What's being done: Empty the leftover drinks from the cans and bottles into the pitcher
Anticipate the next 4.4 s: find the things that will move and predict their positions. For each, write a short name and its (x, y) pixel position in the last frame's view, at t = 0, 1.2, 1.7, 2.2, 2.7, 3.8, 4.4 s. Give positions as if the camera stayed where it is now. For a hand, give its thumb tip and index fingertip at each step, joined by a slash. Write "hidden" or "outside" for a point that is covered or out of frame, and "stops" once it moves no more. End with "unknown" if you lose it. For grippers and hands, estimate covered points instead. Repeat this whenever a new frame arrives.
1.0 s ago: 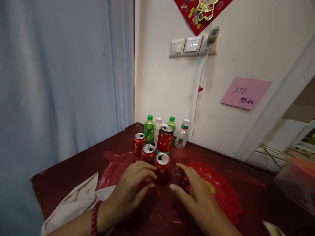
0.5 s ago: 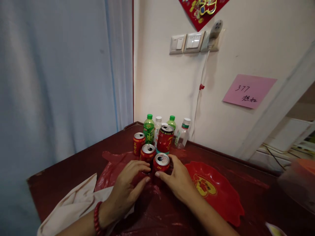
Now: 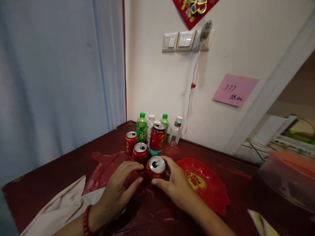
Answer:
red drink can: (156, 172) (157, 171) (157, 171) (157, 171) (157, 171) (157, 171) (204, 164)

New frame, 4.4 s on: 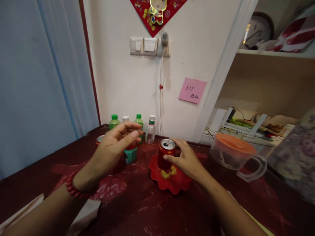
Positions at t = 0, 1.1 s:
red drink can: (166, 155) (173, 161)
left hand: (140, 133)/(141, 129) (174, 171)/(170, 150)

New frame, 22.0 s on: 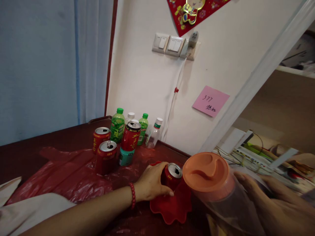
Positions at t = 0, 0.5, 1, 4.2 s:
clear pitcher with orange lid: (219, 197) (218, 181) (215, 170) hidden
left hand: (175, 199)/(173, 168) (172, 194)/(173, 166) (173, 188)/(173, 164) unknown
right hand: (236, 173)/(243, 176) (250, 168)/(246, 179) (248, 173)/(242, 188) unknown

